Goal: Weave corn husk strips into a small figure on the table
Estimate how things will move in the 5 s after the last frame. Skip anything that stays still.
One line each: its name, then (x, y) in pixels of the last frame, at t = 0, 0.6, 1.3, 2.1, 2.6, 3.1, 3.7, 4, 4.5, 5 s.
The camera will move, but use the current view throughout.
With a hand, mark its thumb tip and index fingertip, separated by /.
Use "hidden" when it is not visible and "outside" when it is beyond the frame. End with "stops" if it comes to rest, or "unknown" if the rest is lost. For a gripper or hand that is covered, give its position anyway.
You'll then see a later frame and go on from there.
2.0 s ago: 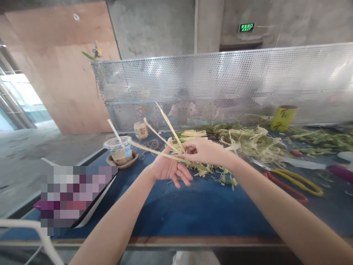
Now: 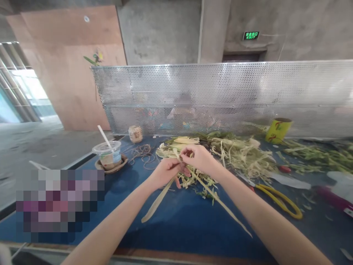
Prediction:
corn husk figure with long pale strips: (181, 163) (174, 165) (173, 168) (174, 165) (166, 157) (163, 156) (165, 155) (169, 156) (165, 161) (172, 162)
left hand: (188, 165)/(192, 169) (179, 171)/(184, 177) (178, 169)/(182, 176) (175, 170)/(181, 166) (166, 162)/(171, 154) (165, 160)/(167, 148) (165, 164)/(170, 155) (167, 168)/(174, 157) (167, 166)/(174, 150) (170, 169)/(176, 152)
right hand: (183, 157)/(181, 159) (175, 158)/(175, 162) unknown

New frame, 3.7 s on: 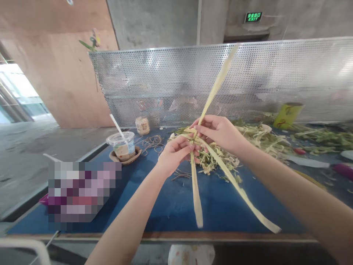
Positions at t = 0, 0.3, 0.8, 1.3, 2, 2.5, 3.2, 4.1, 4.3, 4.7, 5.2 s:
corn husk figure with long pale strips: (195, 137) (198, 138) (193, 144) (198, 146) (193, 145) (187, 140) (203, 142) (198, 145) (198, 144) (207, 148) (198, 151)
left hand: (196, 146)/(199, 137) (198, 150)/(202, 139) (196, 149)/(199, 133) (200, 152)/(200, 135) (200, 147)/(201, 141) (191, 141)/(192, 139) (204, 143)/(210, 144) (198, 140)/(206, 142) (200, 141)/(206, 144) (209, 147)/(213, 145) (206, 149)/(209, 155)
right hand: (194, 128)/(193, 128) (199, 128)/(196, 131) (199, 150)/(191, 136) (207, 134)/(195, 134) (200, 145)/(188, 130) (198, 138)/(197, 138) (216, 145)/(210, 138) (210, 153)/(203, 149) (213, 152)/(203, 148) (217, 145)/(204, 145) (211, 152)/(201, 151)

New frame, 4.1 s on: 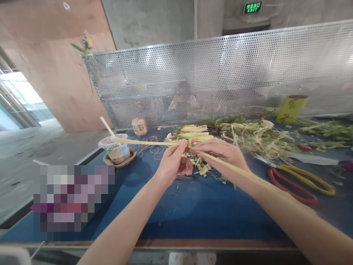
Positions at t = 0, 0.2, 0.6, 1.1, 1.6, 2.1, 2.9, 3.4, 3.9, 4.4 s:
corn husk figure with long pale strips: (189, 146) (189, 146) (197, 150) (186, 153) (186, 150) (185, 152) (184, 153) (184, 158) (186, 149) (189, 151)
left hand: (189, 141)/(198, 142) (191, 142)/(198, 144) (199, 149)/(204, 146) (195, 152)/(199, 157) (194, 151)/(193, 153) (193, 151)/(191, 155) (203, 162)/(195, 163) (201, 164)/(194, 168) (202, 155)/(199, 157) (199, 148)/(200, 163)
right hand: (201, 155)/(194, 151) (204, 154)/(193, 149) (207, 147)/(193, 147) (198, 155)/(187, 154) (192, 146)/(202, 149) (194, 150)/(203, 148) (192, 152)/(193, 155) (188, 162)/(186, 162) (191, 142)/(191, 140) (189, 141)/(190, 142)

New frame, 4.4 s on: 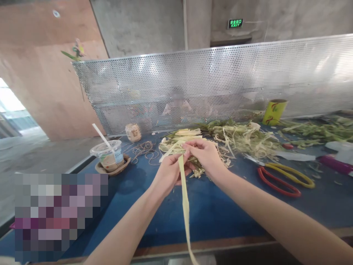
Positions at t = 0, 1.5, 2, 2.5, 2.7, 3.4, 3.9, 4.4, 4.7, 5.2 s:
corn husk figure with long pale strips: (183, 155) (187, 156) (187, 155) (196, 169) (194, 167) (193, 170) (193, 167) (193, 170) stops
left hand: (192, 151)/(193, 165) (188, 158)/(190, 171) (189, 153)/(189, 167) (198, 163)/(198, 178) (199, 161)/(193, 184) (196, 162)/(196, 184) (193, 158)/(190, 180) (192, 158)/(192, 178) (192, 155)/(196, 178) (194, 177)/(193, 180)
right hand: (182, 145)/(184, 146) (189, 156)/(191, 152) (192, 148)/(192, 138) (195, 136)/(197, 117) (172, 148)/(163, 140) (175, 150)/(174, 154) (196, 158)/(181, 155) (198, 165)/(189, 165) (199, 168)/(192, 164) (203, 163)/(200, 166)

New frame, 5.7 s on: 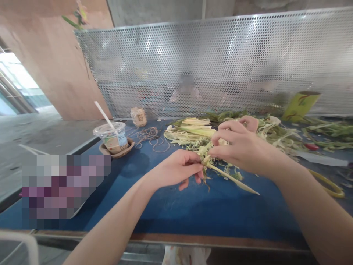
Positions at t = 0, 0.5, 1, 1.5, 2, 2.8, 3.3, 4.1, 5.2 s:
corn husk figure with long pale strips: (206, 160) (206, 162) (207, 161) (205, 157) (205, 158) (204, 149) stops
left hand: (206, 168)/(202, 178) (206, 168)/(203, 180) (205, 164)/(205, 175) (204, 162)/(202, 172) (206, 158)/(204, 171) (200, 151)/(204, 156) (201, 146)/(205, 152) (203, 147)/(202, 161) (203, 148)/(212, 155)
right hand: (219, 147)/(218, 158) (215, 152)/(215, 160) (215, 156)/(216, 162) (215, 151)/(208, 154) (214, 151)/(208, 155) (220, 144)/(208, 148) (210, 151)/(214, 152) (220, 145)/(219, 154) unknown

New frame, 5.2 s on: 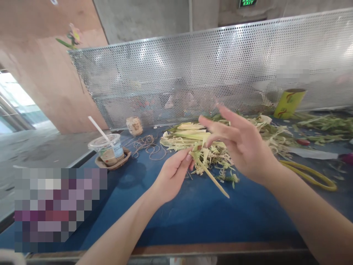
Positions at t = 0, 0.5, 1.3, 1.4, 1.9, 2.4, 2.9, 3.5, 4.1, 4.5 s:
corn husk figure with long pale strips: (196, 155) (197, 153) (179, 143) (177, 142) (179, 143) (185, 148) (186, 148) (184, 150) (188, 153) (184, 150)
left hand: (193, 155)/(203, 161) (196, 154)/(204, 152) (183, 150)/(171, 146) (181, 149)/(169, 146) (180, 147)/(173, 145) (186, 151)/(177, 147) (184, 151)/(177, 145) (182, 150)/(176, 145) (182, 156)/(183, 153) (180, 156)/(183, 146)

